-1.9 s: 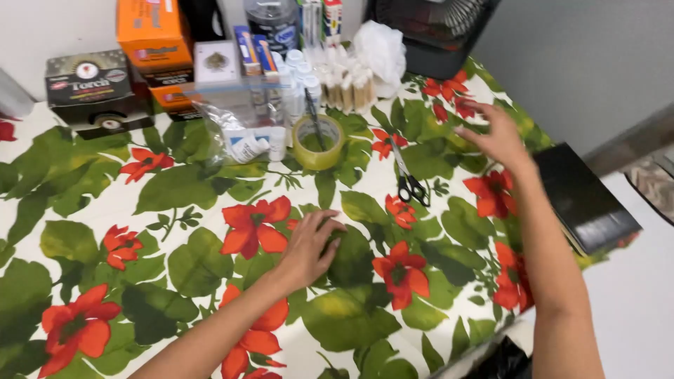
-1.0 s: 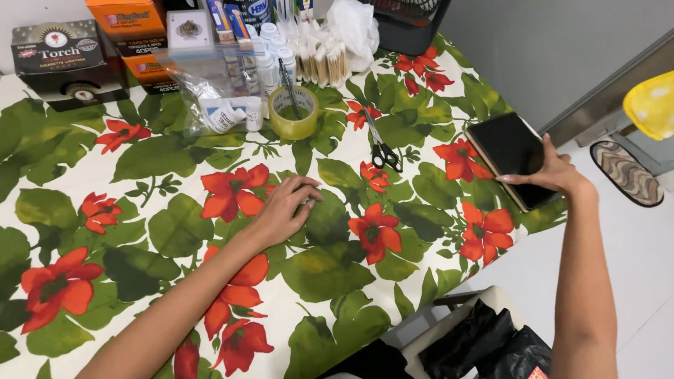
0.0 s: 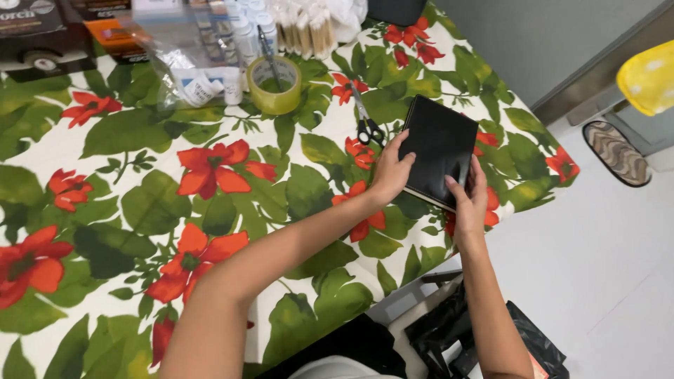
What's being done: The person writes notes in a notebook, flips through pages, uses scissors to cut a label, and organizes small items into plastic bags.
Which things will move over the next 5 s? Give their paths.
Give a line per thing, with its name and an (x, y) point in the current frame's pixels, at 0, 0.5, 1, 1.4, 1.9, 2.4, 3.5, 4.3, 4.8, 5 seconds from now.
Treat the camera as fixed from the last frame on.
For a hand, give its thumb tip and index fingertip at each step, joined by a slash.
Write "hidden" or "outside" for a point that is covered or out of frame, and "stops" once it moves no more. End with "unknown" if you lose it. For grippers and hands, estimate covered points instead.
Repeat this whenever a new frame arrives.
black hardcover notebook: (437, 153) (270, 164) (171, 214) (172, 211) (248, 189) (240, 190) (217, 193) (214, 196) (226, 194) (237, 191)
left hand: (413, 155)/(408, 131) (256, 197)/(234, 164) (175, 264)/(134, 222) (248, 224)/(222, 166) (188, 157)/(170, 139) (173, 132)/(175, 150) (172, 144)/(171, 122) (165, 100)/(237, 134) (216, 163)/(236, 155) (176, 152)/(193, 137)
right hand: (445, 178)/(472, 156) (293, 205)/(309, 150) (215, 245)/(208, 191) (216, 178)/(191, 157) (319, 174)/(307, 146) (305, 176)/(296, 154) (242, 177)/(224, 110) (245, 144)/(259, 109) (275, 172)/(269, 111) (282, 171)/(274, 111)

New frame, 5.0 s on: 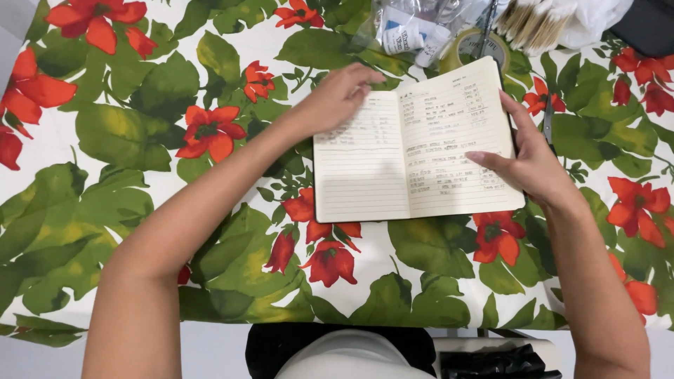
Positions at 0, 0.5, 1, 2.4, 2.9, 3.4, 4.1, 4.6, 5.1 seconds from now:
black hardcover notebook: (405, 154) (422, 155) (422, 155) (425, 153) (426, 155) (410, 155) (424, 155) (409, 183) (401, 170)
left hand: (366, 90)/(385, 82) (345, 99)/(355, 111) (355, 110)/(355, 106) (404, 131)/(393, 135) (412, 139)/(390, 142) (357, 133)/(360, 133) (399, 137)/(398, 104) (396, 176)/(392, 124) (443, 242)/(443, 166)
right hand: (471, 158)/(492, 94) (491, 155)/(504, 94) (490, 156)/(502, 97) (396, 158)/(397, 155) (401, 167)/(394, 156) (457, 144)/(448, 158) (508, 148)/(513, 158) (499, 158)/(492, 170) (475, 118)/(480, 114)

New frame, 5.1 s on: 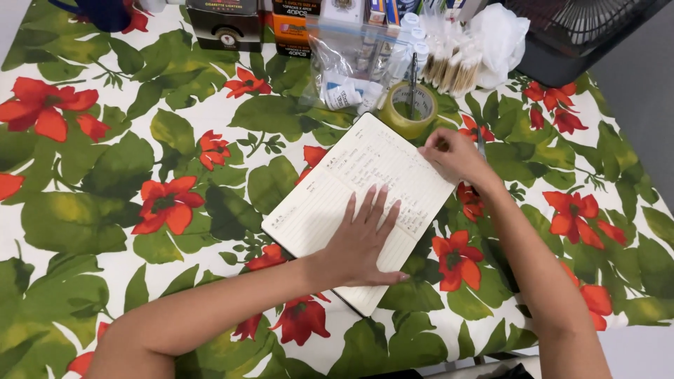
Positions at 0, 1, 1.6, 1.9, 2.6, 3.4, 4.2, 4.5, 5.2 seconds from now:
black hardcover notebook: (362, 213) (349, 196) (348, 197) (347, 196) (340, 204) (338, 209) stops
black pen: (412, 84) hidden (477, 155) (515, 156) (486, 166) (485, 152) (471, 150) (476, 153) (488, 155)
left hand: (409, 279)/(398, 205) (397, 264)/(390, 189) (398, 261)/(398, 199) (399, 261)/(399, 200) (409, 253)/(416, 203) (418, 208)/(425, 184) stops

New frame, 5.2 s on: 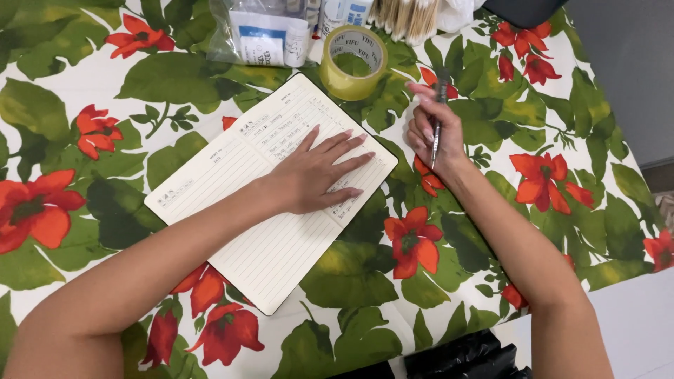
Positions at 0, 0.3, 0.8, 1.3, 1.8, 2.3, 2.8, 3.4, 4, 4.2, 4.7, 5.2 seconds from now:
right hand: (422, 99)/(408, 84) (427, 99)/(391, 121) (388, 126)/(402, 145) (375, 133)/(399, 160) (374, 129)/(399, 161) (366, 133)/(393, 152) (369, 137)/(392, 156) (371, 139)/(392, 157) (374, 132)/(392, 151) (371, 137)/(391, 154) (373, 137)/(393, 154) (376, 131)/(396, 150)

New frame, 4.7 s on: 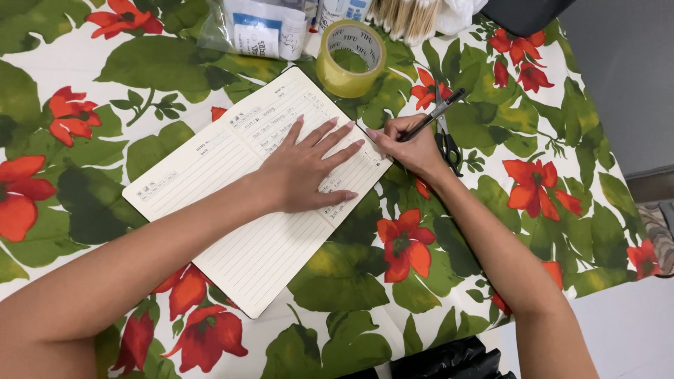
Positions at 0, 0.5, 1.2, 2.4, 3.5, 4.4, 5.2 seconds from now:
black hardcover notebook: (258, 189) (258, 189) (259, 190) (201, 165) (205, 154) stops
black pen: (428, 120) (431, 120) (449, 111) (365, 148) (342, 137) (338, 143) (339, 145)
left hand: (354, 196)/(359, 148) (353, 195)/(360, 146) (360, 214)/(351, 148) (258, 254)/(288, 222) (313, 275)/(305, 214) stops
right hand: (369, 135)/(389, 153) (372, 129)/(392, 149) (402, 95)/(406, 122) (336, 135)/(326, 119) (323, 125)/(314, 133) (316, 132)/(311, 141) (316, 131)/(313, 143)

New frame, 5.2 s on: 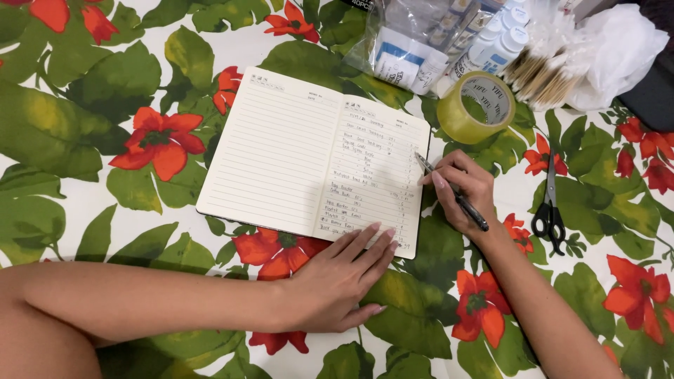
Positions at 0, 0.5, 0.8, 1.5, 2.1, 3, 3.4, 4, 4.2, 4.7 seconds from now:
black pen: (452, 192) (454, 192) (467, 170) (462, 166) (456, 165) (416, 142) (416, 138) (402, 126) (404, 126) (420, 134)
left hand: (384, 308)/(395, 247) (384, 308)/(394, 247) (385, 272)/(389, 216) (388, 253)/(387, 203) (386, 251)/(386, 204) (289, 90)/(288, 66) (282, 86)/(286, 74) (280, 88)/(286, 75) stops
right hand: (436, 173)/(423, 181) (441, 173)/(427, 177) (461, 157)/(445, 154) (449, 167)/(433, 150) (432, 162)/(432, 150) (388, 137)/(399, 128) (384, 139)/(396, 125) (354, 147)/(385, 117) (356, 144)/(387, 114) (380, 120)/(400, 108)

